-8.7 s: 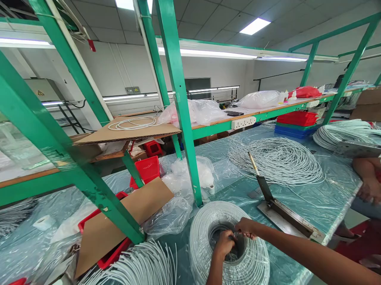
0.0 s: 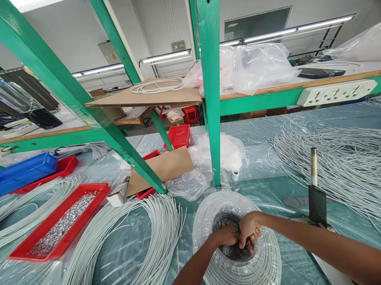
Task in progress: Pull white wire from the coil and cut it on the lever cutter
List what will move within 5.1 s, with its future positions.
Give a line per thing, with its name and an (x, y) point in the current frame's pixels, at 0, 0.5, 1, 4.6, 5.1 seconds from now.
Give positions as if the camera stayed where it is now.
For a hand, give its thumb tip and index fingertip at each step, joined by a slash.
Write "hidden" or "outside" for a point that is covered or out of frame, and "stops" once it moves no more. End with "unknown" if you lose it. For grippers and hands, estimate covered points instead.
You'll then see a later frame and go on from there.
left hand: (239, 240)/(238, 243) (242, 236)/(238, 245) (241, 237)/(236, 246) (234, 247)/(234, 248) (232, 242)/(233, 246)

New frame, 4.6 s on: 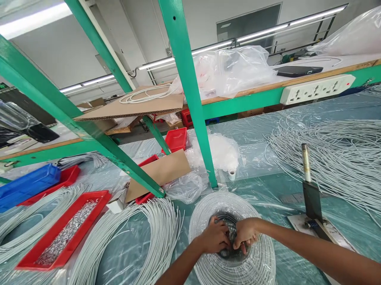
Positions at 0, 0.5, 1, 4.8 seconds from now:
small black-handled scissors: hidden (232, 245) (230, 245) (226, 235)
left hand: (230, 248)/(230, 250) (228, 243)/(229, 247) (227, 241)/(229, 245) (222, 228)/(229, 225)

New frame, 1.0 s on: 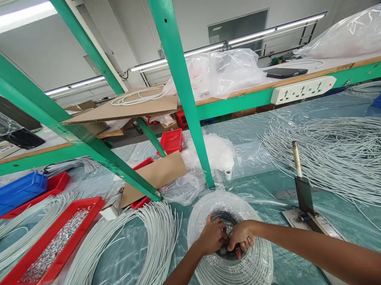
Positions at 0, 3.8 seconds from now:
small black-handled scissors: (229, 245) (225, 235)
left hand: (226, 240)/(228, 245) (220, 228)/(227, 224)
right hand: (230, 252)/(241, 259) (221, 242)/(227, 251)

